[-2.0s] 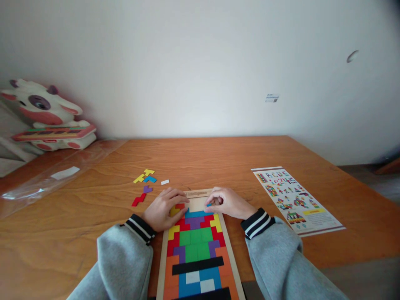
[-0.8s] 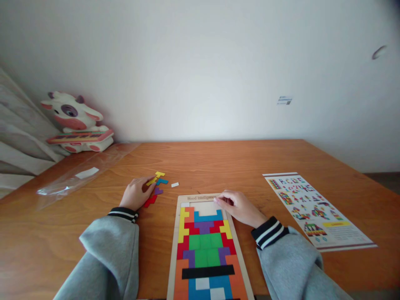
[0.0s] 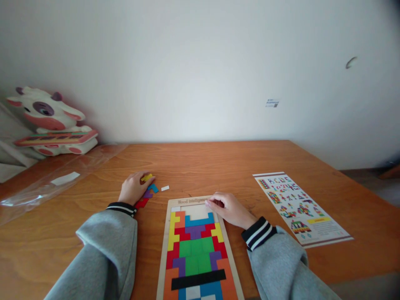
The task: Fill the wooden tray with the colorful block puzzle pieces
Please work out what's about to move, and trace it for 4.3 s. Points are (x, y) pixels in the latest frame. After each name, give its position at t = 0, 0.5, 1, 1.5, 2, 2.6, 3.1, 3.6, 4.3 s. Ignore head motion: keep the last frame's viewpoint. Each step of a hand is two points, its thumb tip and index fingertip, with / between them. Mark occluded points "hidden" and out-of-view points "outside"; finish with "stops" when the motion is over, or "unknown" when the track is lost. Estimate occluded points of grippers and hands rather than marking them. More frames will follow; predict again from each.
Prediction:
yellow branched puzzle piece: (146, 178) (159, 183) (193, 206) (202, 195) (214, 187) (213, 189) stops
yellow branched puzzle piece: (149, 176) (161, 181) (195, 204) (204, 192) (215, 185) (213, 187) stops
blue L-shaped puzzle piece: (153, 188) (152, 188) (151, 189) (151, 189) (153, 188) (176, 191) (211, 206) (212, 208) (211, 213)
left hand: (154, 177)/(150, 174) (165, 184)/(163, 179) (197, 211)/(199, 201) (182, 200)/(185, 191) (159, 192)/(155, 184) (180, 195)/(177, 189) (216, 220)/(214, 212) (215, 233)/(219, 214) (207, 229)/(211, 223)
right hand: (206, 203)/(209, 210) (209, 195)/(208, 200) (201, 205)/(196, 201) (206, 196)/(206, 193) (217, 188)/(217, 187) (216, 188)/(216, 190) stops

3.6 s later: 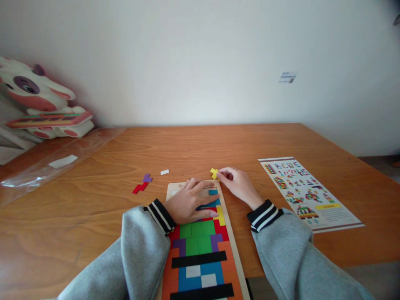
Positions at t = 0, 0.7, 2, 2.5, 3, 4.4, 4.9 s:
yellow branched puzzle piece: (214, 174) (215, 174) (214, 173) (213, 173) (211, 171) (202, 169) (193, 179)
yellow branched puzzle piece: (214, 172) (216, 173) (208, 175) (208, 175) hidden (192, 171) (178, 170)
left hand: (215, 217)/(221, 198) (207, 213)/(212, 207) (208, 211)/(212, 206) (199, 187)/(203, 181) (189, 178)/(192, 176) (190, 174)/(190, 174) (177, 172)/(177, 170)
right hand: (217, 174)/(217, 175) (217, 174)/(218, 176) (214, 182)/(215, 172) (214, 175)/(213, 171) (206, 176)/(212, 167) (198, 173)/(201, 173) (194, 181)/(195, 183)

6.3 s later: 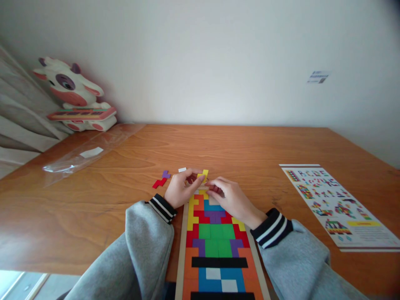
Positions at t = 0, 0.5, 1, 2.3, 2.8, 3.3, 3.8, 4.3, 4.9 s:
yellow branched puzzle piece: (204, 175) (209, 180) (220, 174) (231, 168) (229, 173) (220, 189) (228, 188) (228, 187) (224, 187)
red zigzag puzzle piece: (159, 182) (159, 182) (156, 180) (204, 178) (211, 182) (214, 189) (215, 194) stops
left hand: (205, 177)/(204, 176) (209, 184)/(209, 184) (170, 179)/(170, 172) (205, 180)/(209, 176) (213, 181)/(213, 178) (217, 187)/(213, 185) (216, 194)/(215, 183) stops
right hand: (208, 191)/(205, 189) (213, 184)/(211, 180) (222, 172)/(222, 174) (235, 165)/(233, 166) (231, 171)/(228, 171) (220, 186)/(218, 187) (222, 189)/(226, 193) (222, 189)/(225, 193) (224, 185)/(220, 186)

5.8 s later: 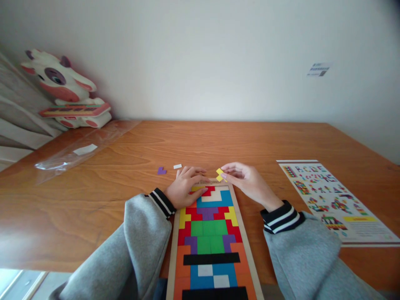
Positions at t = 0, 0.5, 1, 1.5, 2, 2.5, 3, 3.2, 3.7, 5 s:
yellow branched puzzle piece: (220, 175) (221, 177) (223, 173) (221, 178) (218, 193) stops
right hand: (221, 176)/(221, 170) (221, 178)/(220, 172) (224, 172)/(220, 165) (222, 178)/(217, 169) (216, 186)/(216, 187) (212, 187)/(216, 186) (218, 182)/(219, 185) (218, 187)/(220, 188) (221, 204)/(223, 192) (219, 202)/(221, 197)

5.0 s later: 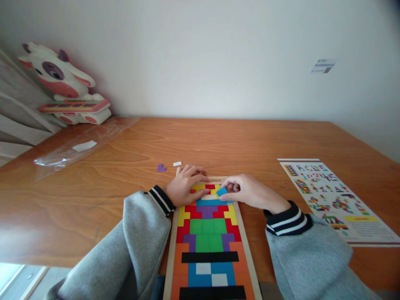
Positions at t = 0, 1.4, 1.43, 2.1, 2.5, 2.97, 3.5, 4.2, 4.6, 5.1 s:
blue L-shaped puzzle piece: (223, 192) (231, 191) (232, 191) (233, 170) (233, 170) (228, 179) (226, 188) (236, 180) (234, 181) (238, 175)
blue L-shaped puzzle piece: (219, 203) (218, 201) (219, 201) (222, 167) (220, 169) (216, 180) (213, 192) (211, 198) stops
left hand: (208, 191)/(210, 183) (209, 191)/(210, 183) (209, 191)/(210, 183) (199, 198)/(224, 192) (203, 198)/(221, 191) (209, 185)/(213, 180) (201, 189)/(213, 182) (208, 194)/(213, 181) (207, 193)/(213, 183) (186, 167)/(186, 161)
right hand: (219, 199)/(221, 194) (218, 206)/(224, 197) (218, 205)/(224, 198) (223, 172)/(224, 175) (224, 172)/(224, 172) (218, 184)/(216, 182) (216, 190)/(214, 191) (219, 186)/(225, 183) (217, 191)/(225, 184) (219, 175)/(227, 179)

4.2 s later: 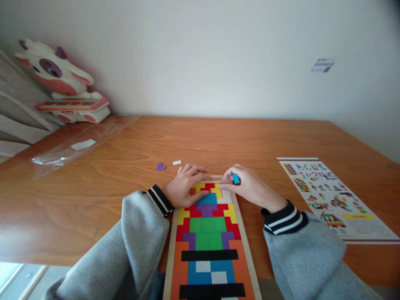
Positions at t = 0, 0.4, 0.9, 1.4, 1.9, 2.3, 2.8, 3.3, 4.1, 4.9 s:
blue L-shaped puzzle piece: (236, 178) (234, 179) (237, 174) (239, 166) (240, 164) (233, 162) (230, 169) (224, 186) (234, 188) (227, 188)
small purple puzzle piece: (161, 167) (161, 167) (161, 167) (162, 167) (171, 164) (177, 165) (192, 170) (215, 181) (223, 199) (223, 199)
left hand: (208, 192)/(213, 180) (206, 192)/(212, 182) (186, 165)/(186, 159) (163, 169)/(166, 160) (173, 164)/(173, 163) (178, 164)/(180, 164) (193, 173)/(193, 171) (211, 187)/(209, 184) (213, 207)/(220, 199) (214, 215)/(221, 202)
right hand: (218, 185)/(224, 182) (216, 189)/(224, 182) (219, 173)/(226, 178) (228, 164)/(227, 166) (230, 162)/(229, 163) (229, 164)/(230, 155) (227, 168)/(229, 163) (219, 181)/(214, 181) (222, 192)/(224, 196) (226, 189)/(222, 184)

